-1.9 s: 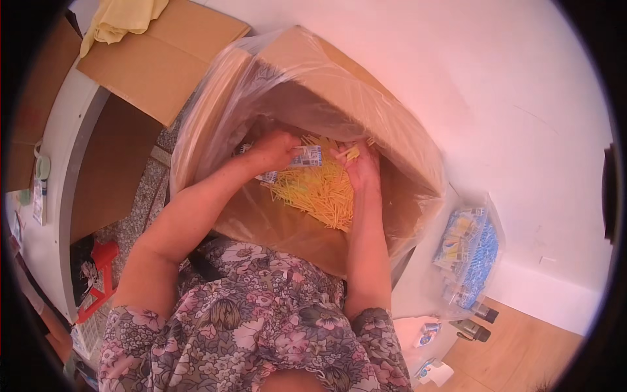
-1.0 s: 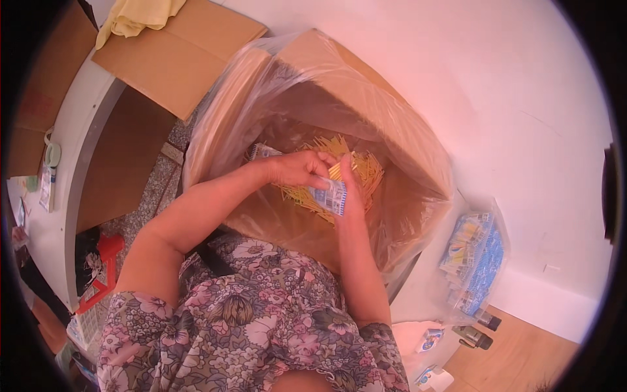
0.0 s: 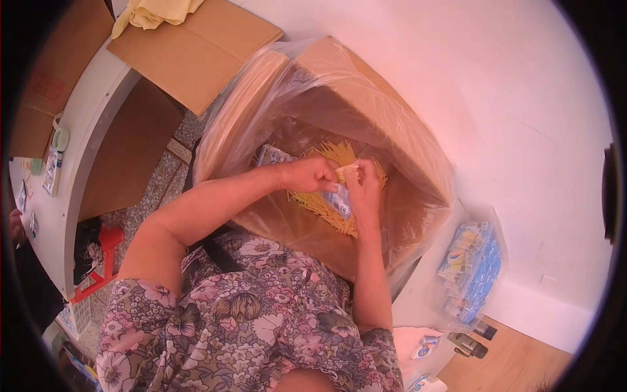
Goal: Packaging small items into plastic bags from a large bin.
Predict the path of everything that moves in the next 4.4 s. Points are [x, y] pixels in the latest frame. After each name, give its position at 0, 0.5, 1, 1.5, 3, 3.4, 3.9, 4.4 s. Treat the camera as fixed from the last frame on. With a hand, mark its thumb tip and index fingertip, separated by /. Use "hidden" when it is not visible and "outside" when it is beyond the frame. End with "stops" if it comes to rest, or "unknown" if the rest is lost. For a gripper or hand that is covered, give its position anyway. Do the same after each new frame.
small blue-and-white printed plastic bag: [336, 199] [340, 183] [342, 186] [339, 182] [426, 346] stops
small blue-and-white printed plastic bag: hidden hidden hidden hidden [279, 163] [284, 164] [321, 183] [330, 174]
bunch of yellow sticks: [346, 171] [351, 203] [369, 202] [352, 180] hidden hidden hidden hidden
left hand: [332, 192]/[334, 189] [334, 177]/[330, 178] [335, 188]/[339, 185] [332, 185]/[334, 185] [275, 159]/[280, 148] [280, 146]/[285, 144] [319, 175]/[321, 175] [325, 166]/[320, 166]
right hand: [347, 165]/[349, 167] [355, 190]/[358, 195] [374, 179]/[377, 194] [360, 172]/[367, 176] [467, 330]/[474, 328] [383, 245]/[385, 239] [335, 185]/[337, 180] [381, 175]/[382, 174]

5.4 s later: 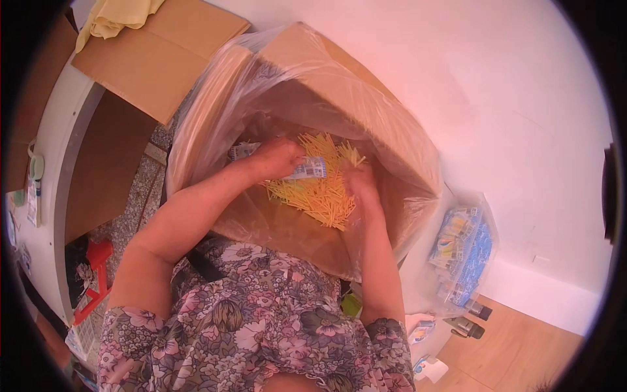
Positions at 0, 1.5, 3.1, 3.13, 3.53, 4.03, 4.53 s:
small blue-and-white printed plastic bag: [305, 169] [309, 200] [316, 209] [317, 209] [311, 215] [317, 192] [316, 217]
bunch of yellow sticks: [352, 157] [345, 173] [339, 178] [339, 177] [335, 184] [316, 218] [342, 187]
left hand: [298, 163]/[297, 161] [311, 197]/[310, 199] [317, 203]/[313, 198] [316, 203]/[314, 198] [310, 207]/[309, 205] [318, 190]/[317, 193] [314, 210]/[309, 209]
right hand: [348, 163]/[348, 165] [365, 149]/[352, 154] [326, 171]/[334, 174] [326, 170]/[334, 174] [331, 173]/[336, 176] [316, 197]/[319, 190] [329, 177]/[333, 184]

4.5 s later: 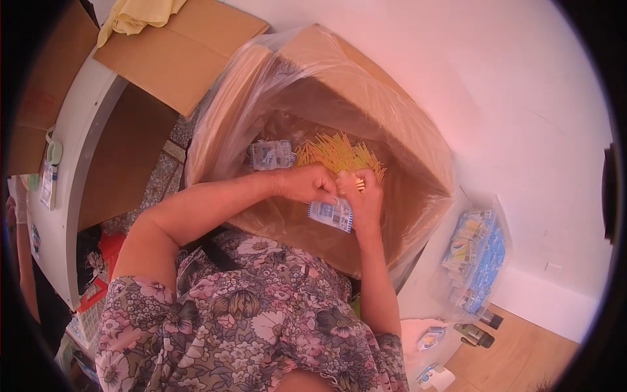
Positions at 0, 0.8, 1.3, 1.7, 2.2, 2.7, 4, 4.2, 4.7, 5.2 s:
small blue-and-white printed plastic bag: [331, 214] [342, 189] [341, 195] [344, 191] [333, 198] [440, 338] [429, 338] stops
small blue-and-white printed plastic bag: [272, 154] [272, 154] [272, 154] [272, 154] [272, 154] [277, 156] [313, 167] [313, 173] [313, 158] [318, 156]
bunch of yellow sticks: [358, 183] [331, 229] [368, 198] [349, 185] hidden hidden hidden hidden hidden hidden
left hand: [329, 206]/[325, 205] [334, 188]/[336, 186] [334, 196]/[339, 193] [336, 191]/[339, 192] [328, 195]/[328, 193] [270, 157]/[282, 138] [315, 168]/[322, 162] [313, 165]/[316, 163] [314, 153]/[312, 152] [319, 152]/[317, 152]
right hand: [345, 173]/[349, 181] [335, 211]/[342, 214] [366, 180]/[370, 192] [369, 178]/[371, 180] [345, 204]/[356, 190] [446, 341]/[455, 335] [326, 174]/[328, 185] [332, 174]/[334, 182] [366, 152]/[370, 146] [368, 161]/[371, 153]

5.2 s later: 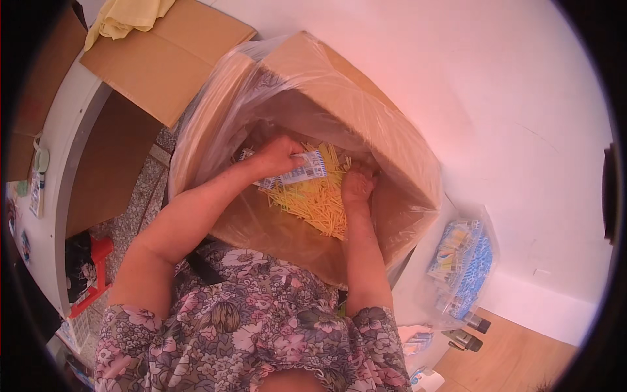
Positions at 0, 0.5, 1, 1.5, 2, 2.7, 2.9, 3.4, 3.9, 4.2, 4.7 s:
small blue-and-white printed plastic bag: [303, 168] [303, 165] [306, 172] [309, 213] [314, 215] [318, 210] [314, 208] [317, 200] [324, 193] [327, 199] [325, 193]
bunch of yellow sticks: hidden [368, 165] [369, 168] [330, 188] [338, 185] [330, 179] [328, 179] [360, 191] [343, 232] [349, 206] [327, 194]
left hand: [304, 163]/[303, 162] [302, 162]/[301, 161] [305, 171]/[305, 170] [311, 210]/[312, 209] [313, 210]/[315, 209] [317, 202]/[320, 199] [316, 202]/[319, 199] [318, 199]/[318, 197] [315, 194]/[319, 189] [316, 201]/[320, 197] [320, 192]/[323, 192]
right hand: [355, 170]/[358, 162] [360, 166]/[362, 162] [368, 153]/[367, 158] [350, 170]/[335, 178] [329, 176]/[322, 169] [344, 194]/[345, 193] [354, 192]/[360, 191] [349, 184]/[349, 189] [344, 212]/[346, 222] [356, 184]/[359, 197] [350, 187]/[356, 189]

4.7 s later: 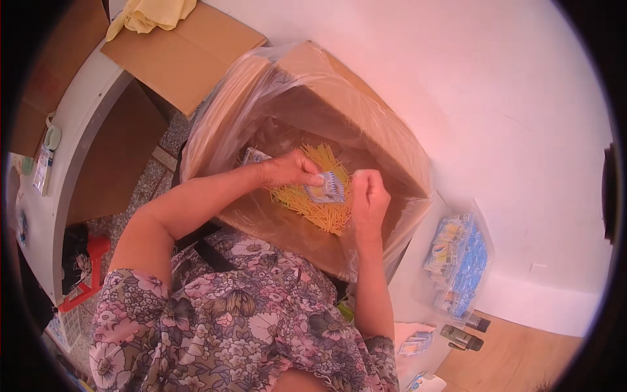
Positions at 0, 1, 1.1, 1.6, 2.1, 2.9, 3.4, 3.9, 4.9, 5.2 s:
small blue-and-white printed plastic bag: [325, 187] [417, 340] [415, 345] stops
small blue-and-white printed plastic bag: [256, 157] [256, 157] [256, 157] [267, 166] [308, 184] [297, 157] stops
bunch of yellow sticks: hidden hidden hidden hidden hidden hidden [334, 165] [347, 153] [339, 148] [339, 160]
left hand: [321, 184]/[323, 185] [249, 158]/[262, 147] [253, 156]/[263, 149] [268, 152]/[274, 151] [306, 184]/[307, 182] [293, 154]/[290, 152] stops
right hand: [349, 176]/[355, 179] [421, 349]/[430, 347] [429, 349]/[438, 348] [431, 291]/[434, 287] [325, 181]/[325, 185] [336, 152]/[338, 145] [336, 155]/[331, 155] [346, 140]/[344, 140] [347, 134]/[347, 139] [333, 158]/[337, 163]

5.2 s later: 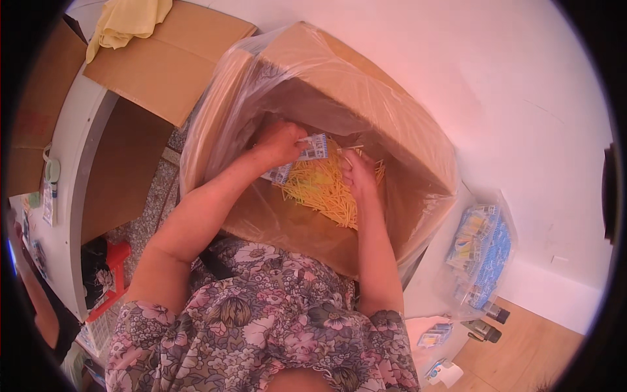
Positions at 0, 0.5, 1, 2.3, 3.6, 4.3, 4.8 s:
small blue-and-white printed plastic bag: [310, 148] [311, 145] [311, 143] [315, 148] [329, 193] [334, 178] [339, 174]
bunch of yellow sticks: [352, 150] [359, 169] [333, 179] [374, 144] [348, 165] [362, 176] [349, 168]
left hand: [305, 146]/[300, 144] [305, 144]/[302, 142] [305, 141]/[305, 136] [313, 148]/[312, 151] [326, 190]/[328, 187] [329, 183]/[335, 177] [329, 174]/[330, 175]
right hand: [345, 149]/[350, 154] [346, 174]/[351, 171] [329, 184]/[333, 179] [365, 135]/[360, 142] [332, 156]/[338, 164] [363, 152]/[366, 165] [351, 171]/[364, 157]

